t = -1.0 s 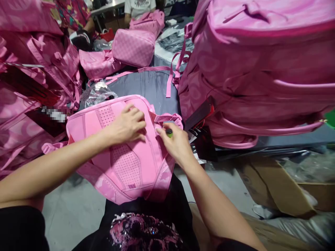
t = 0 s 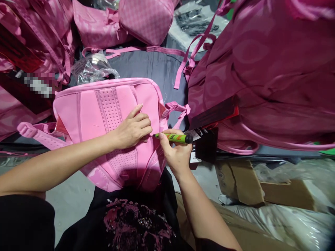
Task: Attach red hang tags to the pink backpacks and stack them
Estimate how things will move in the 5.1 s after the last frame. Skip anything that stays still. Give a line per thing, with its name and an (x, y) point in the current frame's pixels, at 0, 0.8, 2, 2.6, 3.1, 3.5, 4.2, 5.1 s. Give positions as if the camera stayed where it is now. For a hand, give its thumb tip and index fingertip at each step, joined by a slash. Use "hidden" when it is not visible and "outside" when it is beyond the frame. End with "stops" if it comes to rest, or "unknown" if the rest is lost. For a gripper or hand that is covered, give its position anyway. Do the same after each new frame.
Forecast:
pink backpack: (113, 132) (116, 135) (123, 187) (133, 160) (130, 152) (131, 150) (134, 146) (129, 148)
green marker pen: (174, 138) (175, 137) (133, 161) (141, 136) (135, 127) (139, 131) (140, 128) (128, 128)
left hand: (151, 132)/(146, 132) (151, 130)/(148, 131) (110, 131)/(112, 106) (123, 130)/(126, 88) (125, 119)/(127, 89) (124, 118)/(126, 89) (116, 120)/(121, 90) (116, 118)/(119, 91)
right hand: (161, 133)/(162, 134) (159, 134)/(160, 135) (131, 154)/(114, 147) (131, 139)/(127, 126) (130, 130)/(127, 129) (134, 131)/(130, 127) (133, 128)/(131, 125) (120, 127)/(121, 124)

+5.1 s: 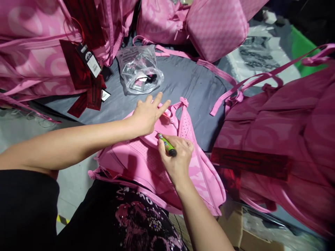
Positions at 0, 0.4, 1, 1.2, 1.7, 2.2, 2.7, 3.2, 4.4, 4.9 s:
pink backpack: (157, 160) (161, 161) (171, 165) (173, 165) (165, 163) (160, 160) (157, 159) (156, 159) (150, 136) (156, 157)
green marker pen: (167, 144) (165, 145) (167, 147) (166, 147) (152, 141) (147, 136) (147, 135) (148, 135) (174, 84) (189, 124)
clear plastic bag of cards: (140, 70) (140, 70) (140, 70) (140, 70) (140, 70) (140, 70) (140, 70) (140, 70) (149, 79) (191, 99)
left hand: (153, 126)/(169, 101) (141, 131)/(165, 99) (137, 123)/(159, 94) (136, 122)/(158, 94) (135, 120)/(155, 96) (134, 120)/(154, 96) stops
right hand: (160, 139)/(160, 136) (159, 141)/(159, 136) (164, 142)/(161, 138) (162, 142)/(159, 139) (144, 134)/(143, 129) (141, 133)/(141, 128) (141, 133)/(140, 127) (142, 134)/(139, 127) (177, 86)/(175, 87) (186, 127)/(187, 120)

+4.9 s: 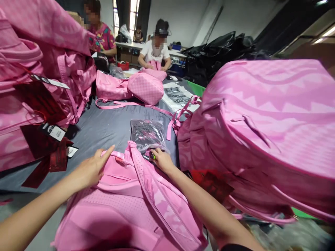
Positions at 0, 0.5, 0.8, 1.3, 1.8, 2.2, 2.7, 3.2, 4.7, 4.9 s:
pink backpack: (128, 206) (131, 209) (129, 220) (131, 223) (120, 232) (118, 229) (114, 233) (115, 236) (135, 232) (126, 234)
green marker pen: (153, 156) (157, 146) (163, 146) (173, 150) (126, 183) (111, 189) (106, 191) (91, 185) (203, 224) (212, 238)
small black card: hidden (150, 147) (152, 149) (157, 144) (111, 184) hidden hidden hidden hidden hidden
left hand: (99, 170)/(113, 147) (101, 173)/(112, 147) (102, 176)/(112, 148) (105, 177)/(111, 148) (90, 182)/(83, 160) (93, 197)/(86, 169) (93, 200)/(84, 170) (94, 200)/(85, 168) (77, 223)/(73, 199) (67, 179)/(62, 160)
right hand: (151, 159)/(151, 153) (155, 149)/(153, 149) (158, 150)/(158, 150) (160, 149)/(161, 145) (124, 185)/(118, 184) (111, 190)/(114, 192) (105, 193)/(107, 189) (87, 193)/(92, 187) (190, 224)/(188, 213) (192, 230)/(193, 222)

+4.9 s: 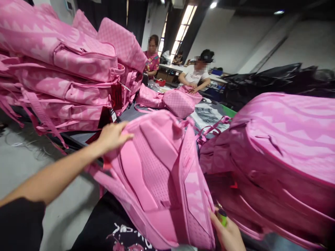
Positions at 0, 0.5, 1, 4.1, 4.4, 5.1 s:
pink backpack: (156, 181) (149, 143) (132, 140) hidden (144, 112) (144, 112)
pink backpack: (285, 136) (285, 136) (285, 136) (185, 204) (153, 193) (158, 182)
green marker pen: (222, 217) (229, 171) (165, 62) hidden outside (198, 197)
left hand: (134, 134)/(131, 126) (128, 88)/(123, 81) (114, 147)/(115, 154) (131, 158)/(111, 142) (137, 168)/(116, 146) (134, 160)/(123, 146)
right hand: (204, 204)/(206, 206) (212, 165)/(208, 166) (167, 62)/(162, 51) unknown

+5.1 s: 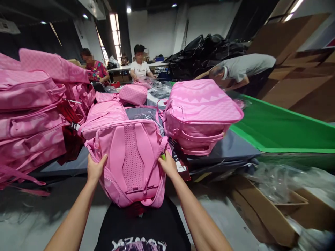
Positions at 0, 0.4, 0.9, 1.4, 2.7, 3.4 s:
pink backpack: (130, 162) (136, 180) (143, 174) (144, 168) (138, 160) (137, 157)
green marker pen: (163, 156) (156, 154) (144, 149) (175, 149) (165, 147) (161, 140)
left hand: (104, 157)/(93, 152) (107, 160)/(95, 159) (160, 184)/(165, 175) (155, 144)/(156, 142) (153, 150)/(150, 149) (154, 149)/(150, 149)
right hand: (160, 160)/(162, 155) (167, 153)/(165, 153) (144, 137)/(136, 137) (176, 144)/(172, 141) (158, 144)/(158, 147) (155, 142)/(159, 147)

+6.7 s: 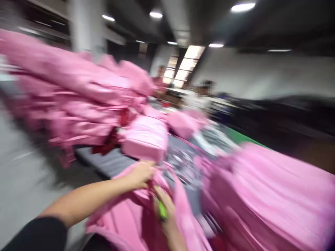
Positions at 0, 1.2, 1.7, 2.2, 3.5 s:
pink backpack: (147, 209) (159, 213) (155, 211) (153, 208) (156, 215)
green marker pen: hidden (171, 189) (166, 192) (162, 192) (156, 191)
left hand: (154, 191)/(161, 174) (154, 181)/(160, 162) (154, 179)/(159, 163) (154, 176)/(159, 163) (144, 174)/(158, 162)

